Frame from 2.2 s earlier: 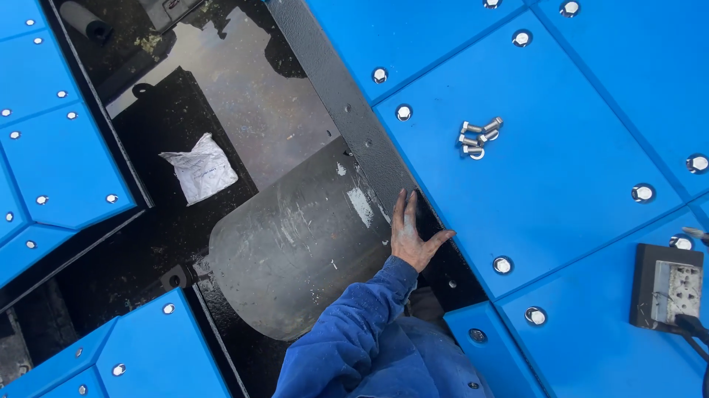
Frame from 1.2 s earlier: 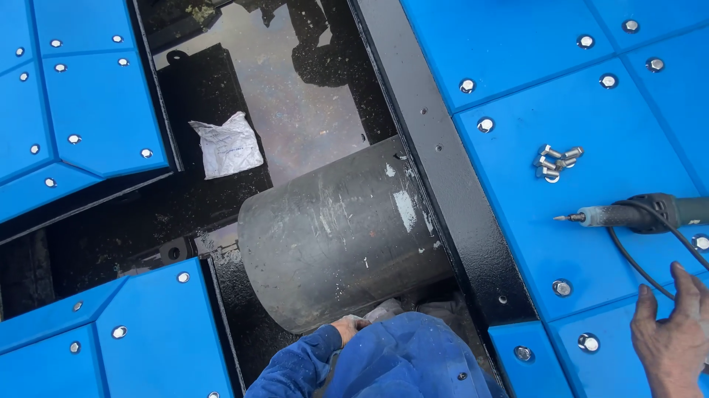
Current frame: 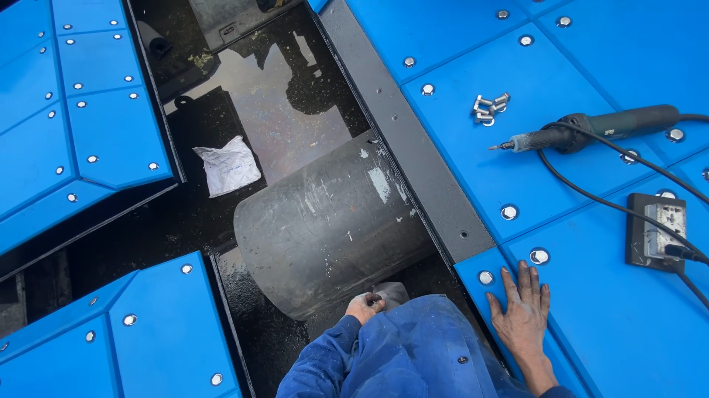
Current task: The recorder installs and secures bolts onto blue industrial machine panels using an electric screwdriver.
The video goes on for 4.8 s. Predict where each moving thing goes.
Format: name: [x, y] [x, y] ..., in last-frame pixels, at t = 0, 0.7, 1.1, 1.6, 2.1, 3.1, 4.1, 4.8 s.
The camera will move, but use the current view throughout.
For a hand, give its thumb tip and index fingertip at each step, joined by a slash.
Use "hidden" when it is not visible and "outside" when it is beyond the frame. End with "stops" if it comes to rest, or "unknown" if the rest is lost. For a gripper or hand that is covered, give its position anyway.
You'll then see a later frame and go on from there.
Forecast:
narrow blue panel with two holes: hidden hidden [425, 59] [448, 82] [450, 113] [444, 145] [397, 165] [407, 160]
left hand: [384, 302]/[379, 298] [389, 301]/[383, 298] [388, 281]/[373, 276] [434, 136]/[411, 139] [428, 205]/[414, 208] [464, 244]/[439, 239] [415, 223]/[410, 230] [398, 181]/[388, 172]
right hand: [488, 298]/[504, 272] [492, 297]/[498, 277] [489, 295]/[495, 281] [491, 275]/[504, 262] [487, 255]/[511, 246] [510, 262]/[530, 255] [445, 229]/[471, 210] [431, 239]/[436, 238]

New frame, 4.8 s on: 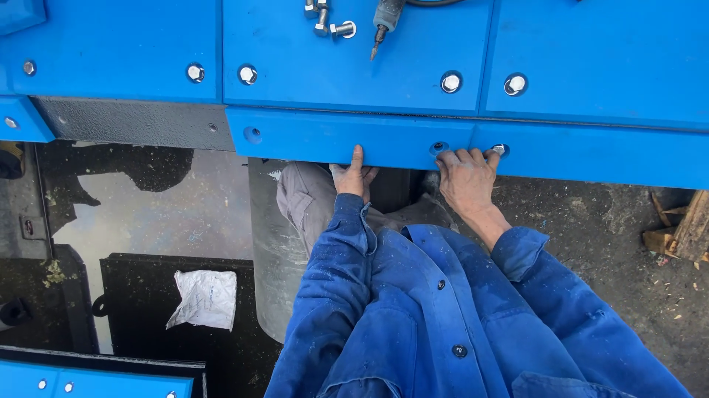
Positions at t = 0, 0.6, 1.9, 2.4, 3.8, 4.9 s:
narrow blue panel with two holes: [349, 138] [350, 136] [326, 129] [340, 125] [356, 127] [356, 126]
silver hex bolt with washer: [343, 29] [343, 29] [371, 41] [371, 90] [454, 143] [448, 141]
left hand: [360, 150]/[342, 148] [362, 146]/[337, 149] [365, 150]/[353, 149] [365, 143]/[350, 140] [353, 140]/[331, 137] [352, 145]/[337, 140]
right hand: [440, 165]/[443, 159] [446, 193]/[450, 158] [385, 49]/[383, 26] [376, 100]/[384, 89] [449, 151]/[460, 139] [449, 154]/[449, 141]

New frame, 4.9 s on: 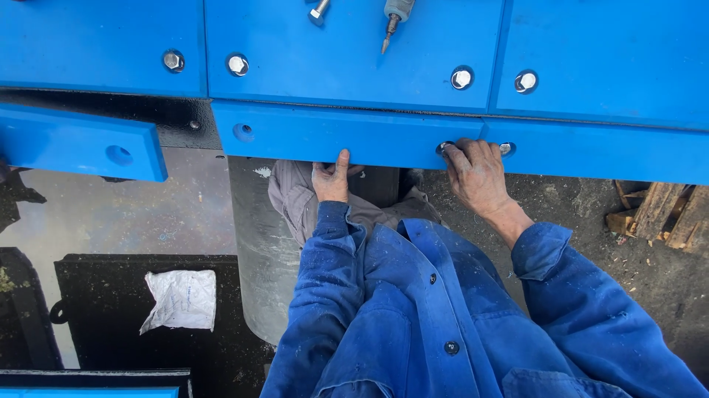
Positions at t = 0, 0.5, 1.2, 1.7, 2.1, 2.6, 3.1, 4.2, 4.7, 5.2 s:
silver hex bolt with washer: [445, 148] [445, 144] [445, 143] [444, 142] [446, 144] [449, 148] [447, 146] [449, 141] [461, 138] [468, 154]
left hand: [345, 152]/[328, 145] [346, 153]/[319, 147] [342, 154]/[323, 146] [340, 156]/[320, 146] [340, 158]/[312, 148] [344, 157]/[314, 147] [343, 157]/[306, 148] [341, 155]/[305, 150] [329, 155]/[307, 150] [319, 163]/[311, 152]
right hand: [447, 161]/[446, 147] [444, 157]/[448, 145] [439, 154]/[454, 146] [436, 151]/[455, 145] [442, 156]/[451, 145] [444, 160]/[450, 147] [441, 153]/[456, 145] [446, 151]/[452, 140] [454, 148]/[465, 138] [472, 172]/[487, 123]

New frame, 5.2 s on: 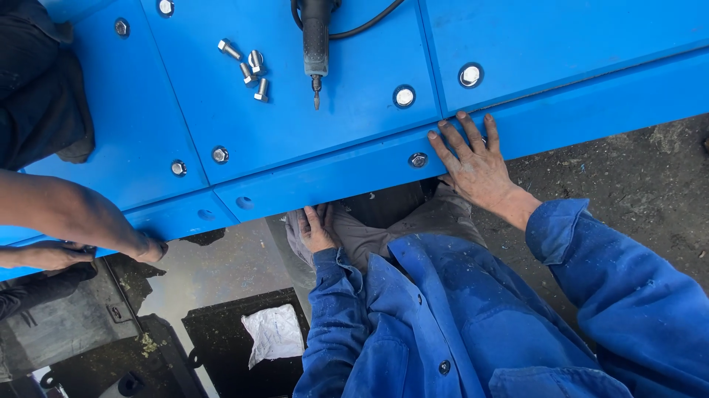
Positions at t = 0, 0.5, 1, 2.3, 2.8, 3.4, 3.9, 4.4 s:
narrow blue panel with two holes: [330, 176] [336, 179] [336, 180] [347, 183] [349, 191] [304, 196] stops
silver hex bolt with washer: [256, 62] [256, 62] [256, 62] [314, 62] hidden hidden hidden [355, 208]
left hand: [307, 210]/[304, 201] [310, 211]/[309, 202] [311, 212]/[307, 202] [328, 209]/[323, 203] [323, 210]/[307, 210] [310, 183]/[301, 177] [305, 201]/[302, 191] [312, 225]/[302, 215]
right hand: [442, 184]/[430, 139] [454, 178]/[428, 147] [454, 190]/[435, 142] [285, 95]/[274, 85] [311, 87]/[309, 74] [311, 100]/[306, 81] [302, 158]/[304, 149] [326, 203]/[328, 202]

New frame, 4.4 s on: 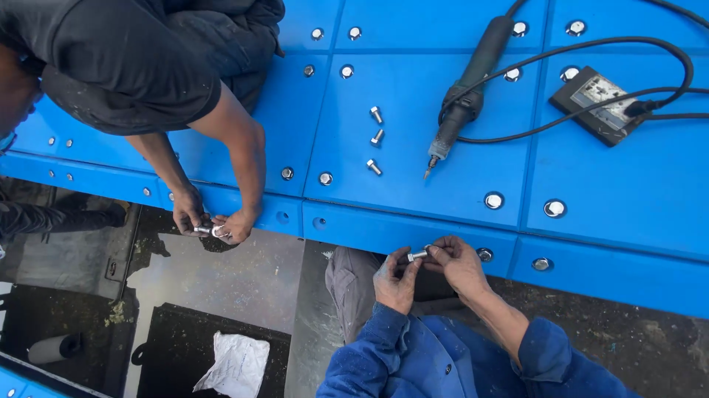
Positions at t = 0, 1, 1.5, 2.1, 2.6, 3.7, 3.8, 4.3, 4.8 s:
silver hex bolt with washer: [418, 255] [419, 242] [354, 213] [343, 201] stops
left hand: [420, 258]/[410, 245] [416, 253]/[412, 236] [352, 219]/[349, 212] [338, 204]/[339, 201] [342, 202]/[336, 200] [345, 205]/[336, 195] [344, 203]/[336, 198] [347, 203]/[340, 193] [349, 205]/[344, 195]
right hand: [432, 245]/[432, 244] [421, 241]/[422, 236] [395, 248]/[390, 202] [402, 252]/[399, 201] [401, 252]/[396, 201] [401, 256]/[398, 201] stops

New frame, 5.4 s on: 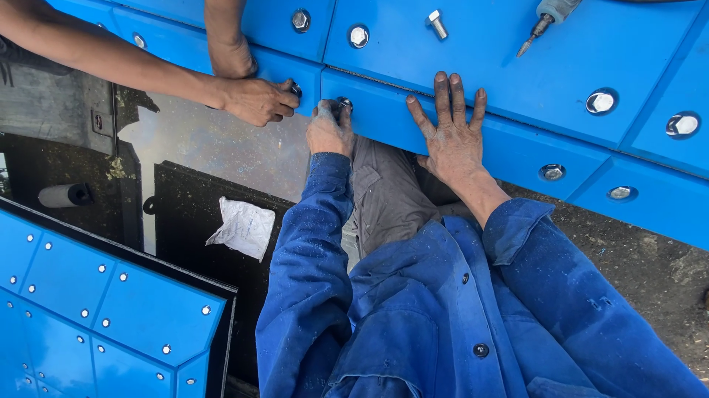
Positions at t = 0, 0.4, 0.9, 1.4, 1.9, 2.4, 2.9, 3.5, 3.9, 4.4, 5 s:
left hand: [347, 111]/[330, 105] [344, 110]/[331, 104] [317, 107]/[313, 65] [325, 115]/[312, 71] [342, 113]/[319, 102] [346, 110]/[328, 115] [347, 114]/[335, 104] [344, 109]/[329, 104] [333, 106]/[313, 118] [311, 97]/[316, 109] [308, 66]/[300, 85]

